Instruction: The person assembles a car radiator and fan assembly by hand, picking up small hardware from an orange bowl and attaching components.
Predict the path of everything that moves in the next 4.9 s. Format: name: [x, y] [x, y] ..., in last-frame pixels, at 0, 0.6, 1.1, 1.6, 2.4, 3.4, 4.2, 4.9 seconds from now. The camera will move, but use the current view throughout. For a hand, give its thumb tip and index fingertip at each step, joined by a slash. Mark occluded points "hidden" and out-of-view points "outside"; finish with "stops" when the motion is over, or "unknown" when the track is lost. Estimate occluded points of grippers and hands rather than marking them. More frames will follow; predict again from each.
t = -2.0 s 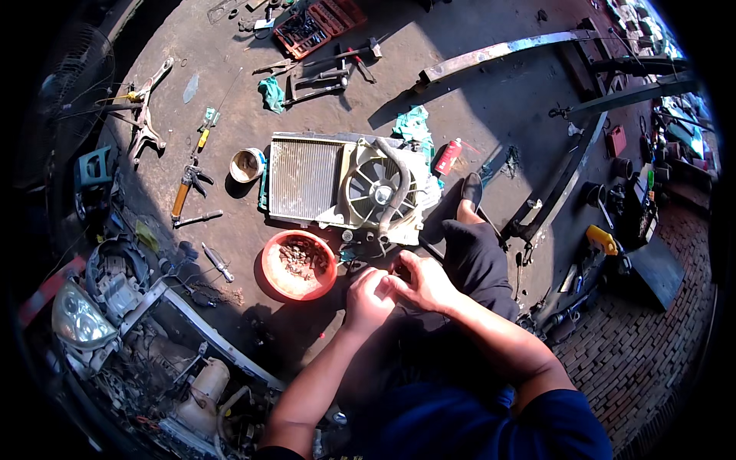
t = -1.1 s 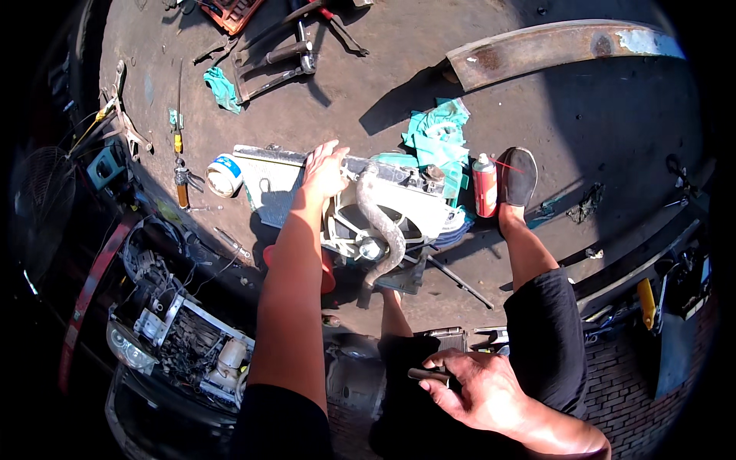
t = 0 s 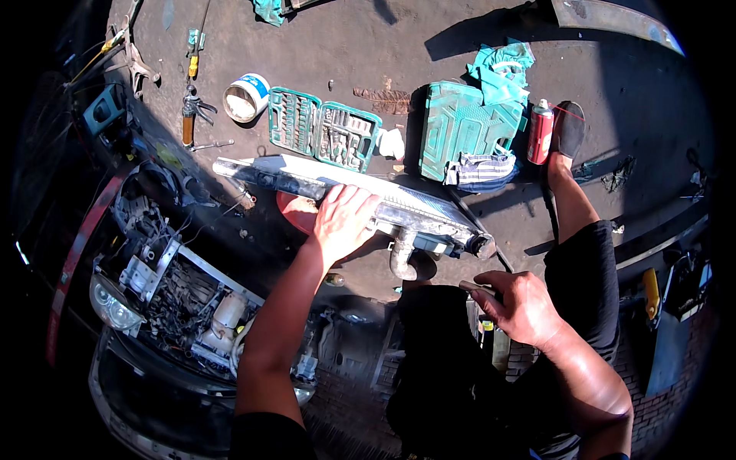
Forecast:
car radiator with fan and hose: [354, 207] [375, 165] [382, 125] [365, 121] stops
long metal socket: [477, 289] [465, 287] [477, 267] hidden hidden hidden hidden hidden
left hand: [371, 228]/[378, 199] [389, 169]/[392, 138] [396, 92]/[398, 62] [410, 315]/[404, 300] [415, 309]/[409, 303] [406, 310]/[399, 304] stops
right hand: [478, 295]/[486, 289] [469, 305]/[476, 301] [480, 285]/[488, 276] [410, 107]/[406, 124] [432, 49]/[432, 58] [453, 30]/[467, 21] [448, 34]/[450, 26] [454, 17]/[455, 11]

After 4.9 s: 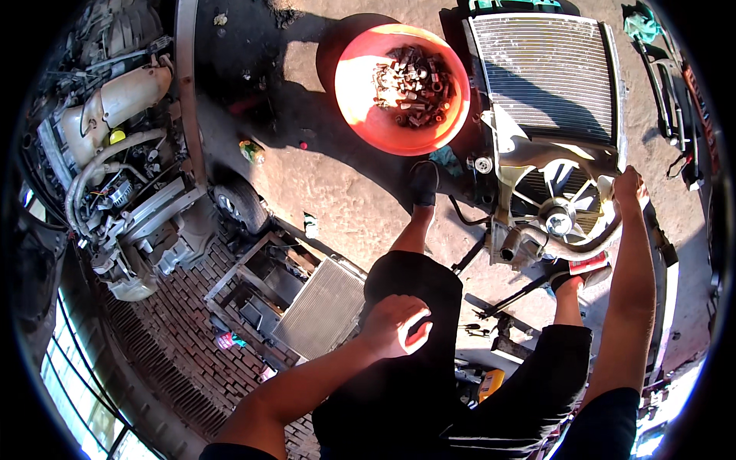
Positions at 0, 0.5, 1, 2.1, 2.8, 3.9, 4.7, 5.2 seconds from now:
long metal socket: hidden hidden hidden hidden hidden [393, 152] [407, 126] hidden
left hand: [424, 322]/[426, 314] [425, 322]/[425, 314] [425, 323]/[427, 314] [428, 324]/[430, 314] [430, 324]/[431, 313] [372, 156]/[375, 148] [368, 154]/[373, 149] [366, 151]/[375, 144]
right hand: [623, 175]/[624, 172] [620, 175]/[622, 173] [619, 176]/[621, 174] [614, 175]/[623, 173] [626, 178]/[629, 184] [379, 154]/[382, 148] [395, 128]/[403, 123] [414, 116]/[421, 110]

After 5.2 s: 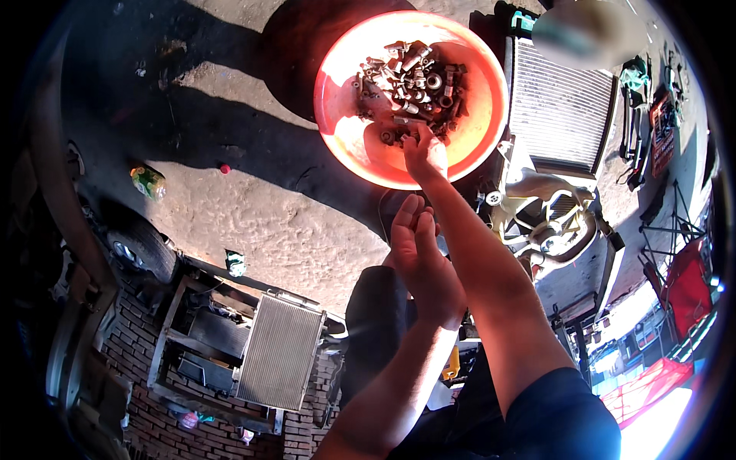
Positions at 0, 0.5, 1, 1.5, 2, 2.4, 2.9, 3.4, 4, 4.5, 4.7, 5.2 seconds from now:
long metal socket: hidden hidden hidden hidden hidden hidden [451, 126] [585, 272] [599, 219] [575, 205] [585, 213] [582, 208]
left hand: [423, 215]/[417, 196] [427, 219]/[425, 200] [433, 220]/[430, 201] [432, 218]/[436, 210] [434, 216]/[430, 209] [434, 220]/[428, 209] [430, 219]/[423, 207] [469, 278]/[450, 256] [482, 361]/[486, 357] [458, 369]/[461, 364] [459, 366]/[464, 359] [451, 360]/[455, 348]
right hand: [407, 134]/[409, 124] [375, 133]/[385, 114] [380, 128]/[398, 94] [372, 117]/[383, 107] [397, 96]/[425, 73] [429, 65]/[432, 64] [441, 125]/[451, 124] [579, 265]/[579, 259] [598, 216]/[596, 212] [572, 203]/[571, 201] [578, 207]/[577, 205] [581, 206]/[580, 204]

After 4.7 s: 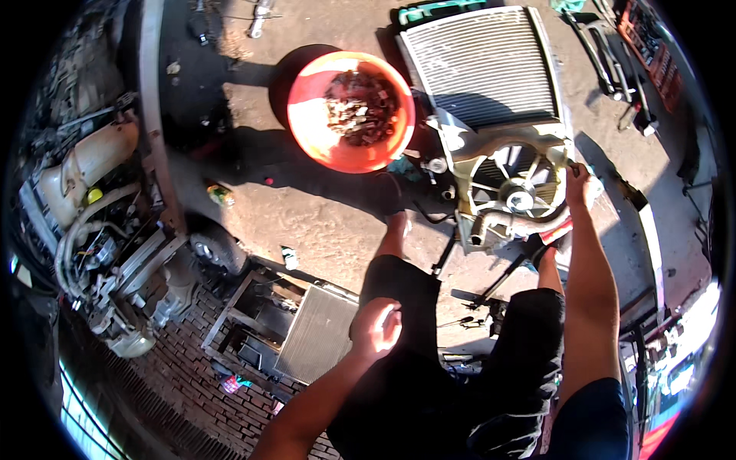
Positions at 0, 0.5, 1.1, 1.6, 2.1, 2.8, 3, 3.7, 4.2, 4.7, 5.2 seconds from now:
long metal socket: [574, 170] [561, 162] [411, 163] [414, 151] [472, 186] [576, 159] hidden hidden hidden [558, 142] [559, 141]
small metal bolt: hidden hidden hidden [356, 95] [440, 144] hidden hidden hidden hidden hidden hidden
left hand: [391, 313]/[392, 305] [384, 307]/[385, 294] [347, 97]/[342, 93] [358, 100]/[357, 95] [437, 155]/[442, 148] [444, 288]/[440, 271] [400, 329]/[402, 313] [398, 322]/[401, 308] stops
right hand: [562, 164]/[563, 164] [556, 160]/[559, 160] [402, 165]/[406, 157] [403, 152]/[405, 147] [453, 184]/[457, 170] [568, 157]/[572, 156] [557, 145]/[562, 143] [555, 145]/[559, 142] [555, 144]/[561, 143] stops

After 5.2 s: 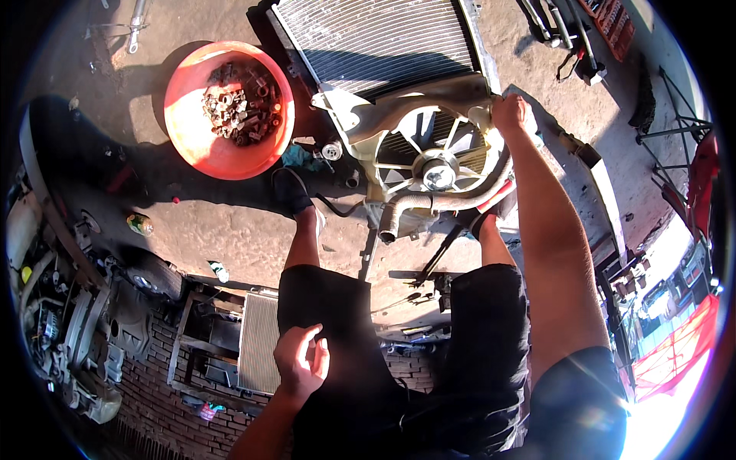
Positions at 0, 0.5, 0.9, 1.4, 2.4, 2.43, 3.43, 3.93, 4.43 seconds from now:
long metal socket: [496, 98] [498, 97] [496, 98] hidden hidden hidden hidden hidden [364, 293]
left hand: [322, 339]/[321, 328] [323, 340]/[322, 328] [322, 339]/[322, 327] [322, 337]/[323, 326] [322, 338]/[323, 326] [322, 338]/[322, 326] [321, 337]/[321, 327] [319, 338]/[322, 324] [323, 289]/[302, 235]
right hand: [495, 97]/[503, 104] [496, 101]/[505, 98] [500, 104]/[505, 99] [495, 98]/[503, 103] [497, 102]/[501, 100] [497, 102]/[501, 99] [496, 102]/[502, 99] [487, 95]/[492, 99] [333, 302]/[336, 277]

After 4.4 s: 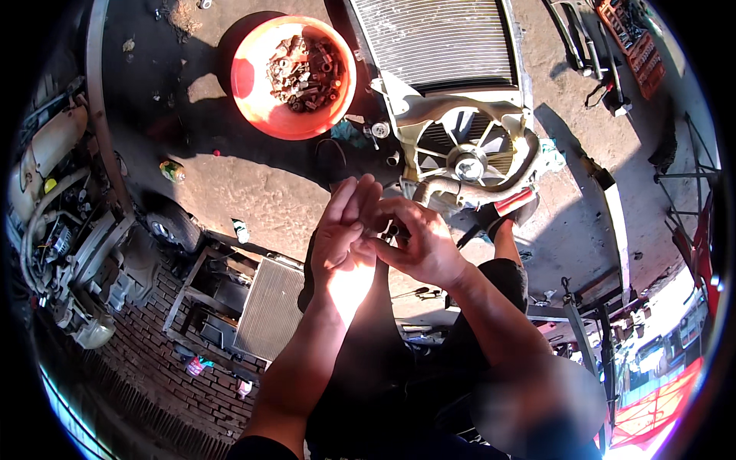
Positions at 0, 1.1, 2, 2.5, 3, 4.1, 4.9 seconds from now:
left hand: [360, 227]/[352, 180] [339, 301]/[343, 293] stops
right hand: [368, 238]/[376, 214] [518, 114]/[525, 115] [531, 111]/[538, 120] [530, 114]/[537, 112] [534, 108]/[542, 118] [528, 113]/[536, 111] [533, 109]/[540, 117]

